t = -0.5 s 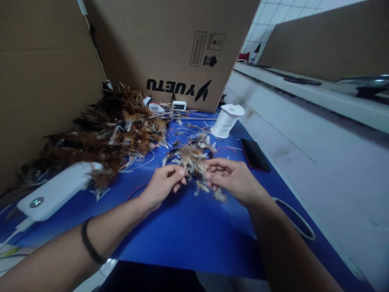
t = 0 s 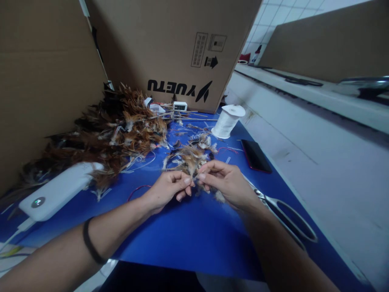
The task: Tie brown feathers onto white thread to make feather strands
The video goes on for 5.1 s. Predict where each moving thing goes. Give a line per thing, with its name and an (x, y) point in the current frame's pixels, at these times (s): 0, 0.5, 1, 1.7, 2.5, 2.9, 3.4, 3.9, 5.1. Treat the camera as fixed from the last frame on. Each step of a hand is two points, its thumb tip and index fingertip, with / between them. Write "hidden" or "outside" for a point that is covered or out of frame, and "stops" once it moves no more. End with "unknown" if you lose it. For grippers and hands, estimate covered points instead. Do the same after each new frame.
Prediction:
small bunch of brown feathers: (192, 166) (193, 167) (193, 168) (190, 162) (171, 149) (164, 142) (162, 138) (174, 148) (186, 159)
left hand: (194, 179)/(193, 187) (194, 181)/(194, 189) (194, 181)/(193, 190) (190, 174)/(189, 181) (176, 159)/(176, 163) (171, 155)/(172, 159) (168, 153)/(169, 156) (175, 156)/(177, 161) (187, 171)/(185, 175)
right hand: (199, 176)/(200, 174) (196, 180)/(198, 179) (195, 182)/(197, 181) (202, 179)/(201, 178) (207, 188)/(208, 193) (190, 187)/(178, 187) (190, 186)/(176, 180) (200, 174)/(192, 172) (205, 168)/(205, 168)

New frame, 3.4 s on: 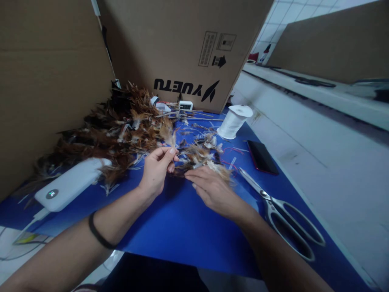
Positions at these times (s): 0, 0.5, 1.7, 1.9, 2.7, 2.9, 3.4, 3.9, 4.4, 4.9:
small bunch of brown feathers: (170, 136) (181, 146) (193, 158) (195, 159) (196, 160) (196, 161) (196, 162) (198, 163) (199, 166) (199, 167)
brown feather: hidden hidden (214, 171) (217, 170) (208, 168) (210, 169) (212, 173) (206, 168) (208, 173) (207, 172)
left hand: (176, 150)/(177, 154) (183, 154)/(183, 159) (194, 169)/(192, 173) (195, 171)/(193, 175) (197, 172)/(193, 176) (197, 173)/(193, 178) (197, 173)/(193, 178) (195, 173)/(193, 180) (193, 174)/(194, 181) (191, 174)/(193, 181)
right hand: (196, 184)/(182, 178) (207, 173)/(198, 171) (212, 167)/(211, 167) (208, 171)/(207, 161) (205, 172)/(201, 170) (205, 169)/(204, 168) (203, 174)/(201, 176) (202, 170)/(209, 172) stops

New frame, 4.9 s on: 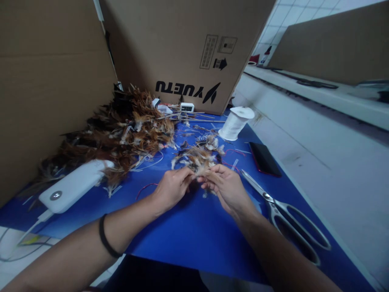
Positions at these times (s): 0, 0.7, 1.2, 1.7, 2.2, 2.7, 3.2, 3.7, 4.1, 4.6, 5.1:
small bunch of brown feathers: (202, 169) (197, 159) (200, 167) (171, 141) (178, 146) (194, 158) (180, 149) (161, 134) (177, 140) (193, 156) (192, 155)
left hand: (194, 176)/(195, 183) (193, 170)/(192, 178) (201, 178)/(196, 189) (178, 152)/(177, 157) (183, 156)/(182, 162) (193, 168)/(191, 174) (183, 159)/(183, 164) (165, 146)/(167, 150) (180, 151)/(179, 157) (195, 168)/(194, 173) (193, 168)/(192, 171)
right hand: (203, 170)/(210, 173) (218, 162)/(218, 168) (201, 178)/(200, 179) (199, 183)/(197, 183) (200, 184)/(199, 187) (202, 184)/(202, 187) (204, 186)/(205, 190) (203, 190)/(207, 193) (210, 186)/(215, 188) (209, 184)/(215, 186) (207, 187)/(213, 188)

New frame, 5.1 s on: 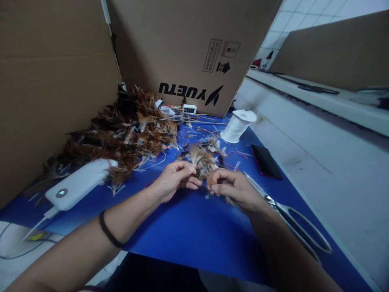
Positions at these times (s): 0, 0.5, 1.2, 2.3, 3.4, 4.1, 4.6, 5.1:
small bunch of brown feathers: (195, 156) (196, 160) (199, 161) (202, 167) (208, 173) (209, 169) (211, 172) (213, 174)
left hand: (197, 169)/(195, 172) (199, 172)/(197, 174) (200, 171)/(197, 176) (200, 176)/(199, 184) (198, 182)/(199, 187) (205, 179)/(202, 187) (207, 181)/(204, 189) (207, 184)/(205, 192)
right hand: (210, 188)/(216, 189) (211, 193)/(215, 194) (205, 187)/(204, 183) (205, 180)/(212, 186) (207, 182)/(212, 188) (203, 180)/(204, 181) (206, 179)/(205, 180) (206, 181)/(205, 182)

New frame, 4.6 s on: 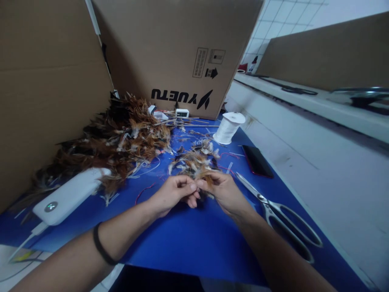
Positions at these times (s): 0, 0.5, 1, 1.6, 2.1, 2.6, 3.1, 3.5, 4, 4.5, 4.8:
small bunch of brown feathers: (204, 175) (205, 178) (180, 151) (172, 145) (175, 148) (190, 162) (194, 166) (193, 164) (191, 164) (191, 163) (196, 166)
brown feather: hidden hidden hidden hidden hidden (210, 182) (208, 173) (198, 172) hidden hidden hidden
left hand: (200, 185)/(197, 193) (200, 187)/(198, 196) (180, 161)/(182, 163) (174, 157)/(175, 158) (176, 159)/(178, 161) (189, 172)/(190, 178) (193, 177)/(194, 182) (193, 177)/(193, 184) (192, 177)/(192, 185) (191, 174)/(191, 182) (196, 180)/(194, 188)
right hand: (198, 183)/(198, 184) (199, 185)/(198, 186) (203, 176)/(200, 176) (187, 190)/(183, 183) (187, 184)/(184, 188) (204, 178)/(201, 175) (211, 178)/(209, 176) (196, 182)/(194, 179) (194, 182)/(192, 180) (197, 182)/(191, 177) (197, 179)/(197, 182)

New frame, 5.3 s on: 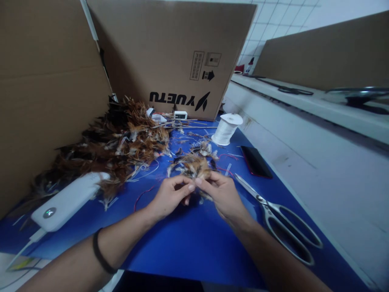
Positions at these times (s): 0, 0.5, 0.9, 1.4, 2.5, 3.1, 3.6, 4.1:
small bunch of brown feathers: (198, 170) (197, 170) (197, 169) (197, 171) (179, 156) (182, 158) (185, 160) (188, 164)
left hand: (195, 186)/(196, 189) (195, 185)/(196, 190) (195, 184)/(195, 193) (195, 184)/(194, 189) (178, 167)/(176, 171) (181, 169)/(179, 175) (185, 171)/(182, 177) (187, 174)/(184, 178)
right hand: (197, 180)/(199, 184) (197, 180)/(198, 183) (196, 182)/(198, 185) (198, 183)/(198, 184) (197, 185)/(195, 184) (204, 172)/(206, 174) (205, 173)/(210, 172) (207, 171)/(206, 173)

